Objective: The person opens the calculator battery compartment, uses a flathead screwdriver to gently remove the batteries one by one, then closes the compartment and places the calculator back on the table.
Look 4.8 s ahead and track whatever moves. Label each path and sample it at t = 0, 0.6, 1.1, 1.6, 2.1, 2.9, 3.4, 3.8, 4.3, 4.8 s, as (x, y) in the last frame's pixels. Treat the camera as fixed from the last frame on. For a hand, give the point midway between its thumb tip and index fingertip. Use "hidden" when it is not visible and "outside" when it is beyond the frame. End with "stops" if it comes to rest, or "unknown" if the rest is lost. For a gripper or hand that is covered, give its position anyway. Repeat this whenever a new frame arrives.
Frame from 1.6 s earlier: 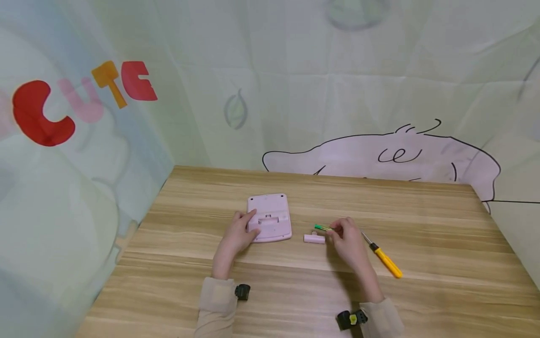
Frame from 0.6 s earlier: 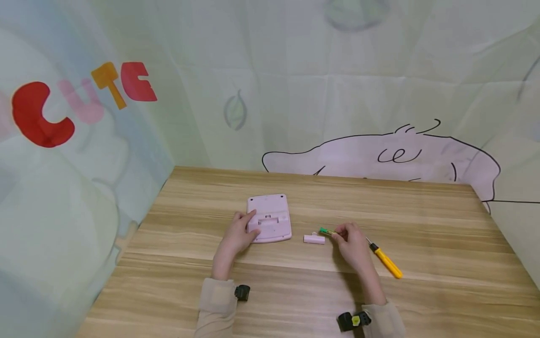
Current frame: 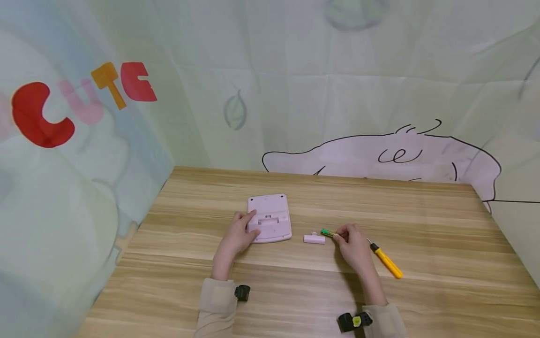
right hand: (325, 233) (325, 234) (325, 235) (325, 234) (326, 232) (321, 229) (314, 230) (309, 231) (304, 232) (302, 235)

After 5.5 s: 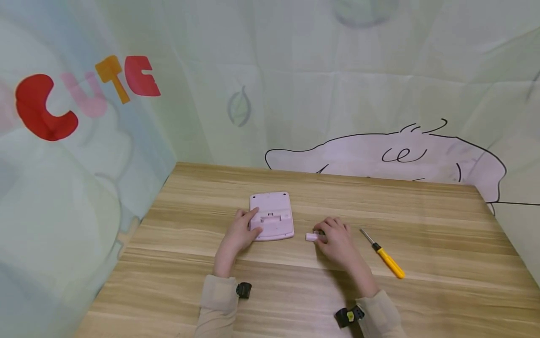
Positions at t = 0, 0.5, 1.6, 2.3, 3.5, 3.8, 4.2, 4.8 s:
pink battery cover: (313, 237) (313, 237) (312, 234) (309, 232) (302, 231) (299, 230) (294, 230) (288, 228)
right hand: (304, 234) (303, 235) (303, 233) (300, 230) (293, 229) (291, 229) (287, 227) (281, 225)

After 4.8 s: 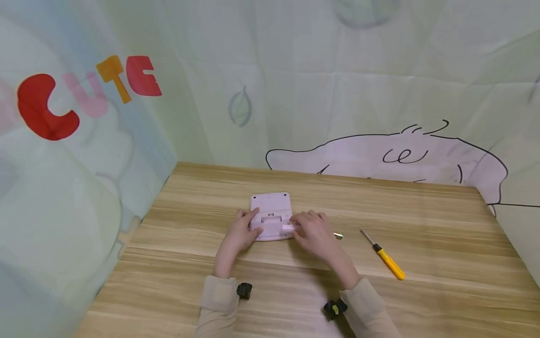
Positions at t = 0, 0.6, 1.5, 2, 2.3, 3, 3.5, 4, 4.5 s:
pink battery cover: (289, 228) (284, 225) (276, 223) (271, 220) stops
right hand: (281, 226) (277, 223) (269, 220) (264, 218) stops

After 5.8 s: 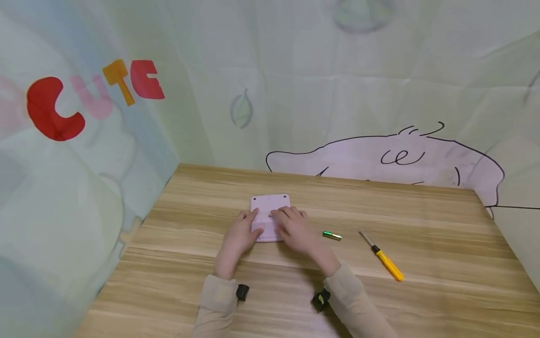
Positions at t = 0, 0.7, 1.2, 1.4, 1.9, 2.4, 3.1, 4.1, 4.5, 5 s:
pink battery cover: (268, 221) (268, 221) (268, 221) (268, 221) (268, 221) (271, 219) (270, 217) (270, 211) (270, 206) hidden
left hand: (251, 218) (247, 218) (243, 218) (245, 217) (245, 218) (245, 218) (244, 217) (242, 213) (241, 211) (239, 208)
right hand: (265, 219) (280, 216) (280, 215) (280, 215) (279, 214) (279, 215) (278, 213) (279, 209) stops

